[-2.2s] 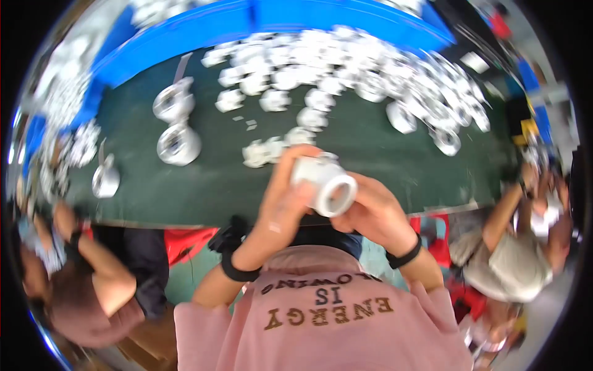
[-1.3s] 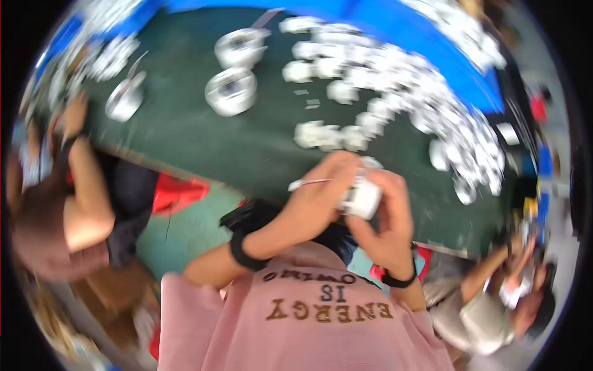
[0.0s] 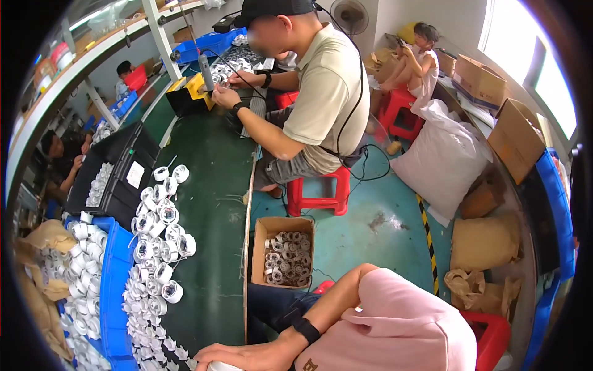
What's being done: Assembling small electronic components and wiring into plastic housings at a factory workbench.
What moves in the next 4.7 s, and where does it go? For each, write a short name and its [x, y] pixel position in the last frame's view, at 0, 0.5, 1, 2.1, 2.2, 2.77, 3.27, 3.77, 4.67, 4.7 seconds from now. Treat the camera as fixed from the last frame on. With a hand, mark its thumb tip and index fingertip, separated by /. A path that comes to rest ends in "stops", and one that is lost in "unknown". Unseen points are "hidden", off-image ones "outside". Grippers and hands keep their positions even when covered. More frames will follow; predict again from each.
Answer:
white wired motor housing: [222, 367] [223, 333] [221, 310] [220, 302] [213, 305] outside outside outside outside outside
white outer shell with hinge tab: hidden hidden hidden hidden hidden [106, 356] [106, 356] outside outside outside
left hand: outside/[205, 354] [256, 354]/[211, 338] outside unknown
right hand: outside/[200, 362] [229, 352]/[203, 320] [225, 323]/[201, 298] [235, 312]/[211, 284] [231, 313]/[203, 288] outside [115, 350]/[105, 349] [112, 356]/[110, 357] outside outside

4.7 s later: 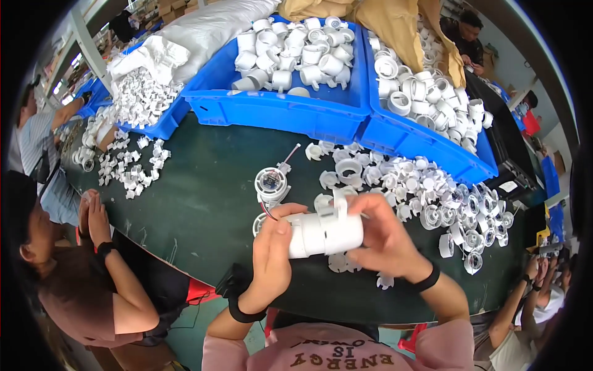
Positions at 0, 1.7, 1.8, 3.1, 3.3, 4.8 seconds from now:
white wired motor housing: [296, 237] [368, 287] [368, 288] [272, 241] stops
white outer shell with hinge tab: [341, 231] [383, 289] [384, 289] [275, 246] stops
white wired motor housing: [447, 245] [447, 245] [447, 245] [399, 274] [412, 270] [386, 288]
white fan impeller: [385, 280] [385, 280] [385, 280] [385, 280] [404, 278] [378, 301]
left hand: [282, 222]/[301, 210] [371, 287]/[391, 242] [371, 288]/[391, 243] [322, 292]/[326, 266] [337, 302]/[344, 278] [373, 275]/[384, 262]
right hand: [349, 256]/[350, 207] [370, 294]/[387, 265] [370, 295]/[387, 266] [397, 282]/[403, 259] [413, 277]/[415, 255] [403, 294]/[397, 259]

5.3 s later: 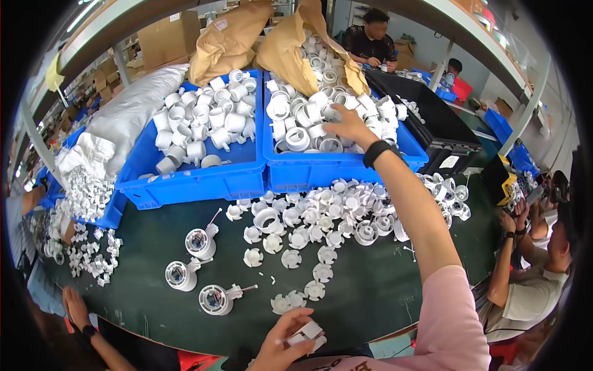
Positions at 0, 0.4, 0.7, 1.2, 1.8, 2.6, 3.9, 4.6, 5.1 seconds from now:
white wired motor housing: [304, 334] [293, 321] [294, 321] [275, 327] [266, 336] [291, 334] [324, 321] [352, 328] [362, 332]
white fan impeller: [317, 343] [316, 335] [316, 335] [304, 338] [302, 345] [319, 333] [324, 321] hidden hidden
bunch of white plastic rings: hidden hidden hidden [339, 126] [309, 160] [318, 215] stops
white plastic ring: hidden hidden hidden hidden hidden [344, 215] [337, 318] [344, 329] [345, 336]
left hand: [311, 341]/[311, 310] [314, 339]/[315, 320] [315, 340]/[316, 321] [303, 342]/[302, 322] [297, 348]/[291, 331] [294, 308]/[322, 317] [307, 308]/[316, 302] [323, 327]/[327, 309] [331, 339]/[331, 312]
right hand: [322, 127]/[333, 104] [317, 151]/[317, 122] [322, 148]/[321, 130] [341, 147]/[335, 124] [322, 187]/[307, 141] [344, 201]/[333, 206] [336, 335]/[339, 313] [342, 349]/[344, 319] [336, 364]/[342, 321]

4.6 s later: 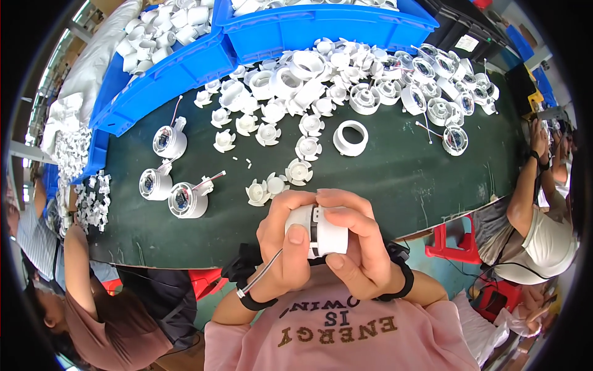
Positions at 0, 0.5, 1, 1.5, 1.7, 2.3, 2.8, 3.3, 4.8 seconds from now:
white wired motor housing: [301, 232] [309, 241] [373, 220] [374, 174] [365, 178] [323, 202] [323, 231] [324, 214] [174, 209]
white plastic ring: [332, 231] [332, 242] [371, 198] [365, 164] [351, 167] [297, 199] hidden hidden hidden
white outer shell with hinge tab: [173, 59] [173, 59] [173, 59] [180, 60] [167, 56] [269, 203] [296, 234] [308, 206] [182, 211]
white wired motor housing: [455, 140] [455, 140] [455, 140] [455, 140] [455, 140] [455, 140] [455, 140] [455, 140] [340, 169]
white fan impeller: [298, 172] [298, 172] [298, 172] [298, 172] [298, 172] [298, 172] [298, 172] [298, 172] [340, 174]
left hand: [297, 227]/[309, 198] [310, 245]/[314, 203] [367, 267]/[358, 174] [188, 58]/[178, 52] [179, 55]/[170, 47] [285, 209]/[274, 154] [310, 256]/[293, 194] [322, 233]/[294, 180] [162, 207]/[159, 198]
right hand: [330, 262]/[330, 214] [320, 284]/[325, 218] [354, 235]/[375, 159] [348, 205]/[380, 137] [345, 205]/[367, 150] [324, 250]/[324, 166] [321, 279]/[324, 193] [317, 239]/[326, 185] [352, 182]/[346, 144]

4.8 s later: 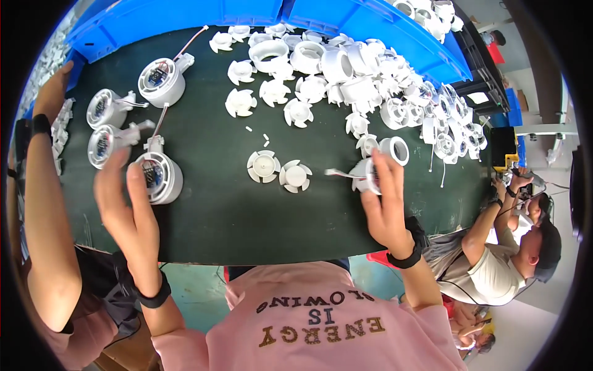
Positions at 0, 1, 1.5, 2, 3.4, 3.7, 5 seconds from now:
white plastic ring: [395, 151] [395, 151] [395, 151] [416, 209] [379, 203] [449, 206] [417, 202]
white wired motor housing: [372, 175] [368, 184] [374, 234] [357, 206] [345, 203] [423, 220] [419, 208]
white fan impeller: [359, 177] [370, 227] [375, 258] [360, 230] hidden hidden hidden
left hand: [135, 171]/[131, 156] [296, 181]/[293, 165] [382, 231]/[368, 186] [358, 191]/[356, 180] [374, 220]/[365, 178] [404, 274]/[434, 181] [408, 153]/[385, 166]
right hand: [369, 188]/[377, 150] [359, 197]/[367, 160] [406, 244]/[376, 204] [399, 228]/[406, 205] [354, 243]/[388, 179] [442, 245]/[405, 172] [410, 250]/[428, 160]

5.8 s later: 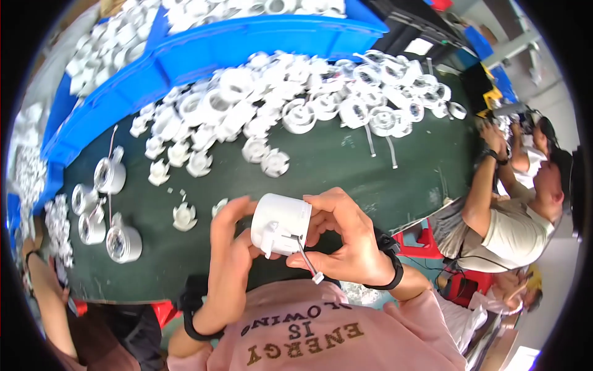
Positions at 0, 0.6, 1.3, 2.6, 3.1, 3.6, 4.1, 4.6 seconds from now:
white wired motor housing: [298, 225] [145, 257] [127, 234] stops
white outer shell with hinge tab: [276, 224] [142, 251] [133, 235] stops
white wired motor housing: [382, 121] [378, 128] [287, 147] [215, 259] [188, 257] [218, 261] [223, 262] [227, 270]
white fan impeller: [274, 162] [274, 162] [274, 162] [227, 272] [218, 266] [240, 257] hidden hidden
white plastic ring: hidden hidden hidden hidden [258, 127] [256, 251] [255, 252] [256, 261]
left hand: [262, 243]/[253, 203] [143, 246]/[138, 233] [249, 254]/[230, 216] [255, 263]/[222, 226] [193, 254]/[205, 226] [225, 246]/[230, 228] [222, 255]/[231, 229] [227, 265]/[232, 233]
right hand: [289, 265]/[298, 200] [374, 143]/[377, 106] [294, 152]/[303, 130] [241, 241]/[233, 216] [259, 149]/[274, 141] [250, 273]/[247, 232] [250, 278]/[245, 227] [251, 288]/[245, 230]

